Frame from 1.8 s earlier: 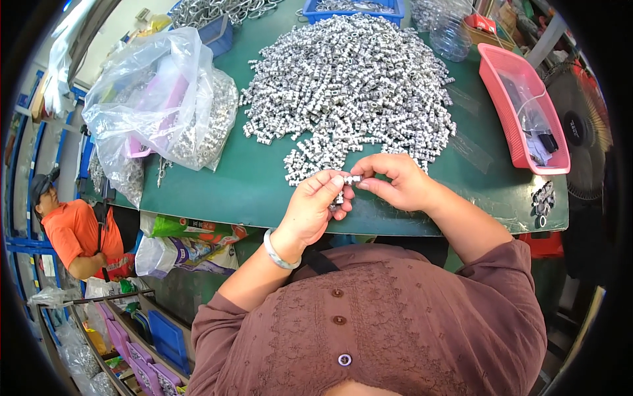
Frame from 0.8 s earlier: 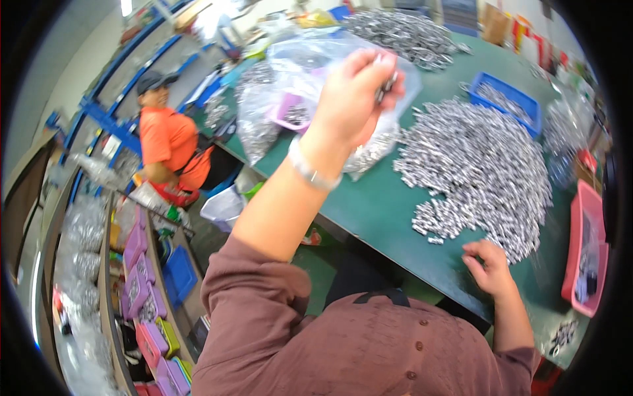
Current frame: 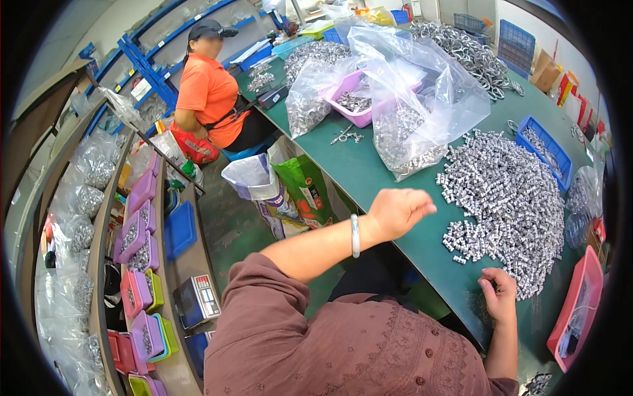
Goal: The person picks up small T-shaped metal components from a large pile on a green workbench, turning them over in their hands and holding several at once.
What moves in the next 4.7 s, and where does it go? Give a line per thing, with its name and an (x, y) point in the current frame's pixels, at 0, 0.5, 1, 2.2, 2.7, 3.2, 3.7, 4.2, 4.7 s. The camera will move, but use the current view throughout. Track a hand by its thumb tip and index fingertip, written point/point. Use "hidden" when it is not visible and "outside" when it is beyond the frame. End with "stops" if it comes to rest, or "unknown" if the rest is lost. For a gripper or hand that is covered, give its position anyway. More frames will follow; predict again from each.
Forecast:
left hand: (432, 208)/(428, 204) (441, 240)/(441, 225) (440, 240)/(440, 226) (441, 240)/(440, 228) (442, 241)/(440, 230) (442, 239)/(439, 229) (441, 241)/(442, 230) (458, 256)/(468, 243) (457, 259)/(463, 251)
right hand: (484, 282)/(486, 274) (483, 283)/(486, 276) (483, 284)/(485, 276) (483, 284)/(485, 277) (490, 278)/(491, 272) (495, 274)/(501, 262) (498, 274)/(503, 259) (494, 271)/(493, 261) (479, 256)/(482, 252)

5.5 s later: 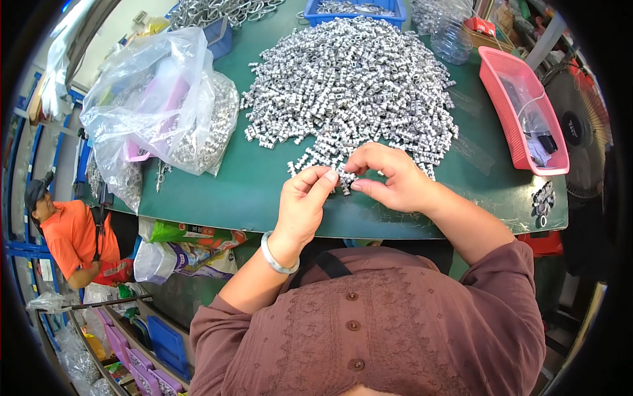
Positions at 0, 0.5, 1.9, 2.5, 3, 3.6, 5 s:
handful of small metal components: hidden (350, 169) (330, 181) (331, 179) (323, 184) (328, 180) (336, 185)
left hand: (332, 175)/(338, 176) (340, 170)/(349, 159) (350, 179)/(349, 161) (321, 164)/(334, 164) (318, 172)/(323, 162) (341, 176)/(346, 163) (336, 175)/(343, 168)
right hand: (356, 181)/(352, 170) (362, 164)/(354, 160) (363, 168)/(360, 164) (362, 181)/(360, 170) (365, 167)/(366, 164) (363, 175)/(365, 167) (362, 175)/(360, 168)

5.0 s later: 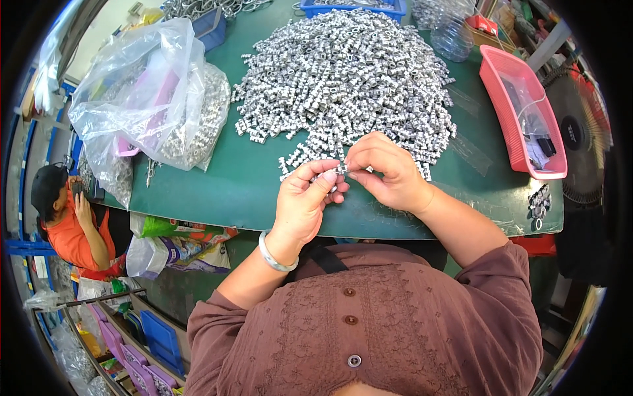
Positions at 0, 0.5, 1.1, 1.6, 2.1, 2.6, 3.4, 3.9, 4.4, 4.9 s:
handful of small metal components: (328, 182) (319, 178) (309, 186) (311, 195) (313, 185) (304, 188) (319, 207) (318, 201) (328, 210) (335, 210)
small T-shaped metal component: hidden hidden hidden hidden hidden hidden hidden hidden (362, 167) (355, 185)
left hand: (330, 172)/(337, 165) (324, 174)/(329, 163) (301, 169)/(311, 161) (313, 177)/(316, 168) (331, 181)/(332, 169) (295, 173)/(305, 169) (314, 186)/(325, 181) (311, 180)/(322, 181) (329, 185)/(336, 179) (339, 187)/(344, 179)
right hand: (356, 172)/(354, 166) (356, 177)/(351, 164) (348, 187)/(348, 175) (349, 180)/(346, 173) (348, 182)/(344, 171) (343, 200)/(348, 188) (374, 182)/(374, 159) (382, 177)/(387, 162) (370, 174)/(369, 168) (366, 194)/(368, 179)

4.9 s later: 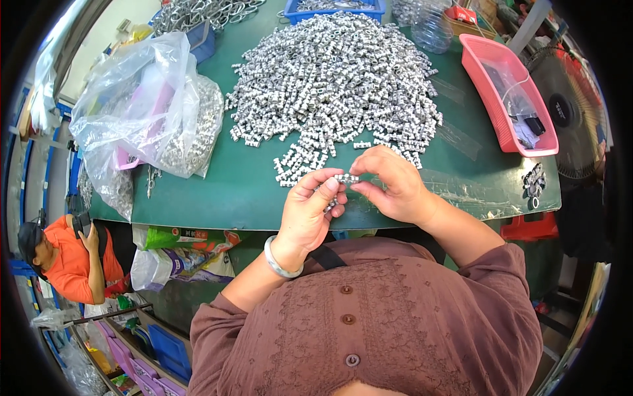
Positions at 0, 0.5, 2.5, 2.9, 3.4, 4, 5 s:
handful of small metal components: (330, 204) (324, 198) (326, 202) (329, 205) (331, 193) (328, 191) (320, 192)
small T-shaped metal component: (347, 178) (329, 179) hidden hidden hidden hidden hidden
small T-shaped metal component: hidden hidden hidden hidden (357, 183) (348, 181) (342, 181)
small T-shaped metal component: hidden hidden hidden hidden hidden (387, 162) (372, 170)
left hand: (333, 181)/(337, 174) (321, 177)/(326, 174) (322, 177)/(328, 173) (335, 185)/(335, 176) (354, 194)/(351, 176) (339, 183)/(342, 174) (342, 184)/(338, 176)
right hand: (358, 185)/(359, 170) (366, 153)/(368, 147) (381, 172)/(379, 155) (378, 180)/(366, 174) (370, 185)/(364, 161) (385, 173)/(380, 155) (379, 171)/(372, 165)

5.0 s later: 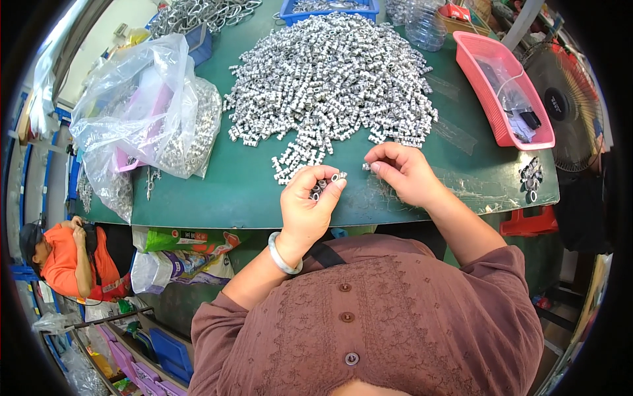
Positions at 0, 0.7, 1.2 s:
handful of small metal components: (318, 189) (319, 188) (332, 199)
small T-shaped metal component: (369, 166) (359, 177) (357, 176)
left hand: (339, 180)/(335, 173) (339, 180)/(335, 175) (328, 172)/(339, 177)
right hand: (376, 167)/(369, 162) (367, 173)/(358, 169) (367, 177)/(359, 159)

